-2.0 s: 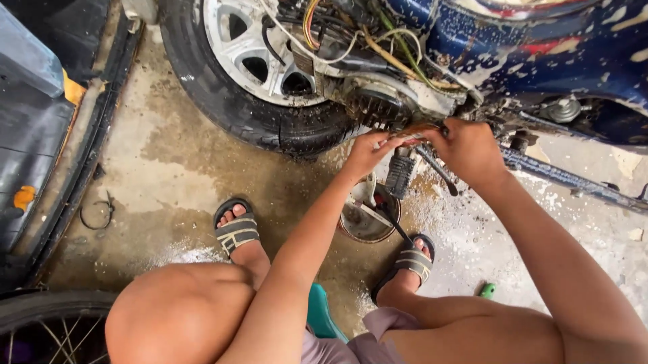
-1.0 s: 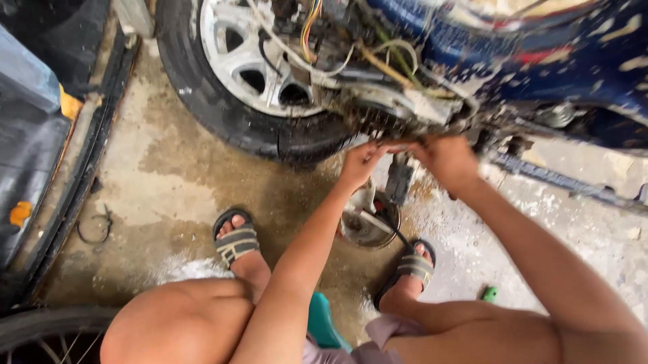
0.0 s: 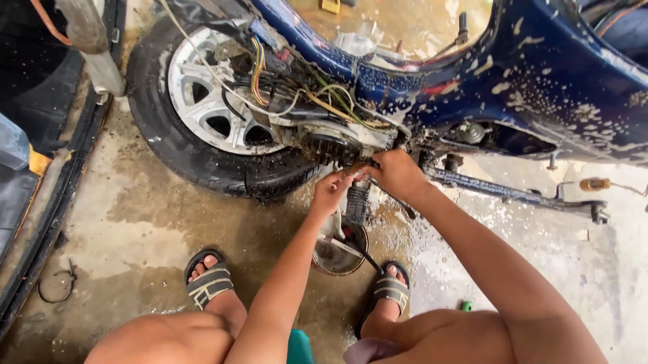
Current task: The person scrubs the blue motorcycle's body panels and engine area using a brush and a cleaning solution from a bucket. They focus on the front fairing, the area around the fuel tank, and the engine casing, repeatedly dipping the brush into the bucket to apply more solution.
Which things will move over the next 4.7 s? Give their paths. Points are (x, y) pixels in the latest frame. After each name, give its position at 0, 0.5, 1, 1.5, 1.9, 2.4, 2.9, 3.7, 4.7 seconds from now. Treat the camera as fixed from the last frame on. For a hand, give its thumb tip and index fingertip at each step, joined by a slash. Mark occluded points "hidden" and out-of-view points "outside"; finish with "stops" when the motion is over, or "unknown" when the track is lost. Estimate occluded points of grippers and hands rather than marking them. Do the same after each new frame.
wooden scrub brush: (361, 168) (367, 159) (366, 159) (381, 172) (376, 163) (370, 163) (374, 162) (368, 166) (380, 170)
left hand: (354, 179)/(353, 175) (363, 179)/(361, 173) (364, 174)/(364, 173) (353, 180)/(354, 176) (343, 177)/(343, 172) (338, 177)/(339, 171) (342, 180)/(343, 176) (332, 180)/(332, 176) (326, 183)/(326, 179)
right hand: (365, 173)/(375, 165) (363, 168)/(390, 173) (362, 173)/(366, 144) (385, 183)/(390, 171) (380, 168)/(386, 165) (376, 171)/(383, 157) (384, 169)/(391, 155) (380, 172)/(392, 154) (392, 179)/(393, 162)

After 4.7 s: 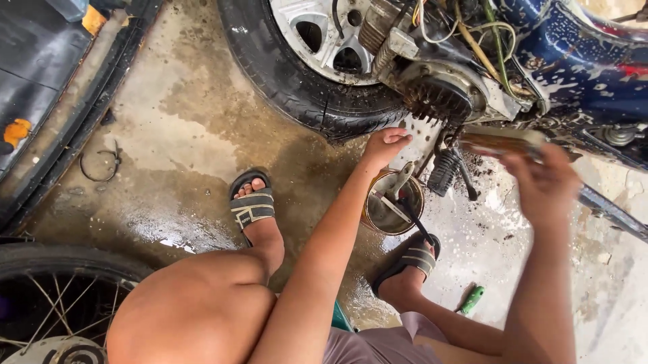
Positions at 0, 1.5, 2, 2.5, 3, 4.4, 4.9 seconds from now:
wooden scrub brush: (502, 142) (438, 134) (423, 125) (404, 134) (415, 124) (393, 180) (375, 184)
left hand: (411, 137)/(407, 132) (438, 136)/(420, 124) (408, 115)/(413, 118) (397, 117)/(411, 127) (405, 124)/(411, 118) (389, 159)/(391, 171) (378, 184)/(379, 172)
right hand: (512, 156)/(526, 137) (478, 179)/(482, 160) (538, 244)/(533, 219) (541, 252)/(532, 227) (532, 246)/(525, 222) (513, 245)/(504, 213) (528, 259)/(514, 223)

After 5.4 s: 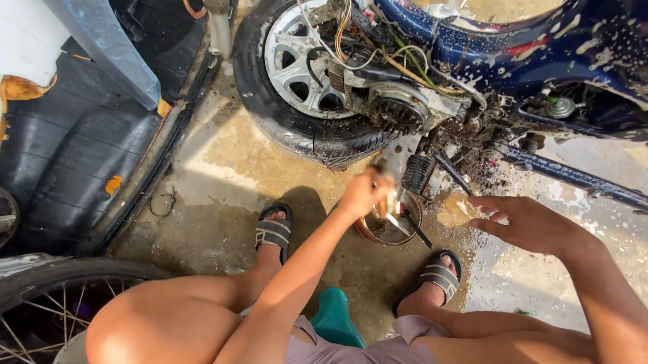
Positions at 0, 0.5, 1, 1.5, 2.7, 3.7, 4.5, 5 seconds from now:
wooden scrub brush: (383, 188) (378, 86) (401, 80) (385, 79) (395, 91) (354, 70) (376, 65) (386, 70)
left hand: (385, 176)/(384, 182) (395, 106)/(373, 66) (394, 96)/(422, 75) (400, 94)/(407, 75) (408, 107)/(410, 79) (364, 65)/(339, 47) (391, 82)/(388, 56) (381, 86)/(399, 59)
right hand: (473, 222)/(468, 200) (455, 204)/(449, 179) (455, 197)/(449, 175) (451, 193)/(446, 173) (448, 196)/(444, 174) (444, 198)/(444, 179) (460, 200)/(455, 176) (464, 200)/(461, 174)

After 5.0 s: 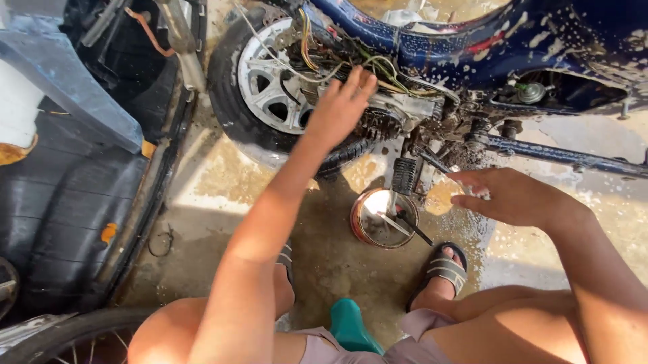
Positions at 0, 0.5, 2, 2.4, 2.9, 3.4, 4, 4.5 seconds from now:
wooden scrub brush: (356, 83) (341, 89) (329, 99) (248, 97) (300, 58) (302, 68) (303, 62) (305, 54)
left hand: (354, 99)/(367, 70) (347, 104)/(355, 87) (337, 104)/(315, 86) (254, 97)/(222, 86) (321, 81)/(312, 55) (318, 78)/(308, 53) (325, 73)/(300, 50) (314, 58)/(287, 38)
right hand: (453, 201)/(446, 174) (455, 206)/(447, 176) (413, 197)/(410, 173) (421, 188)/(416, 164) (442, 191)/(433, 169) (448, 193)/(437, 171) (436, 191)/(427, 168) (437, 193)/(430, 170)

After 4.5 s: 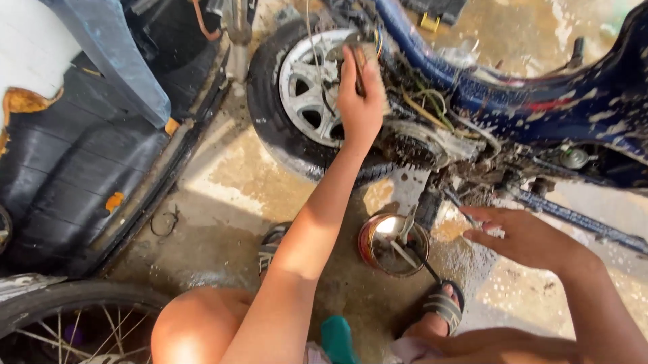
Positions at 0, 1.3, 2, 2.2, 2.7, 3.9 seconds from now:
wooden scrub brush: (362, 71) (403, 252) (390, 232) (382, 232) (399, 240) (399, 80)
left hand: (371, 77)/(348, 52) (399, 263)/(415, 260) (389, 239)/(386, 239) (385, 250)/(389, 229) (396, 263)/(396, 254) (362, 75)/(355, 67)
right hand: (466, 235)/(459, 209) (497, 252)/(487, 226) (533, 276)/(520, 243) (526, 270)/(511, 235) (507, 262)/(493, 225) (394, 101)/(404, 65)

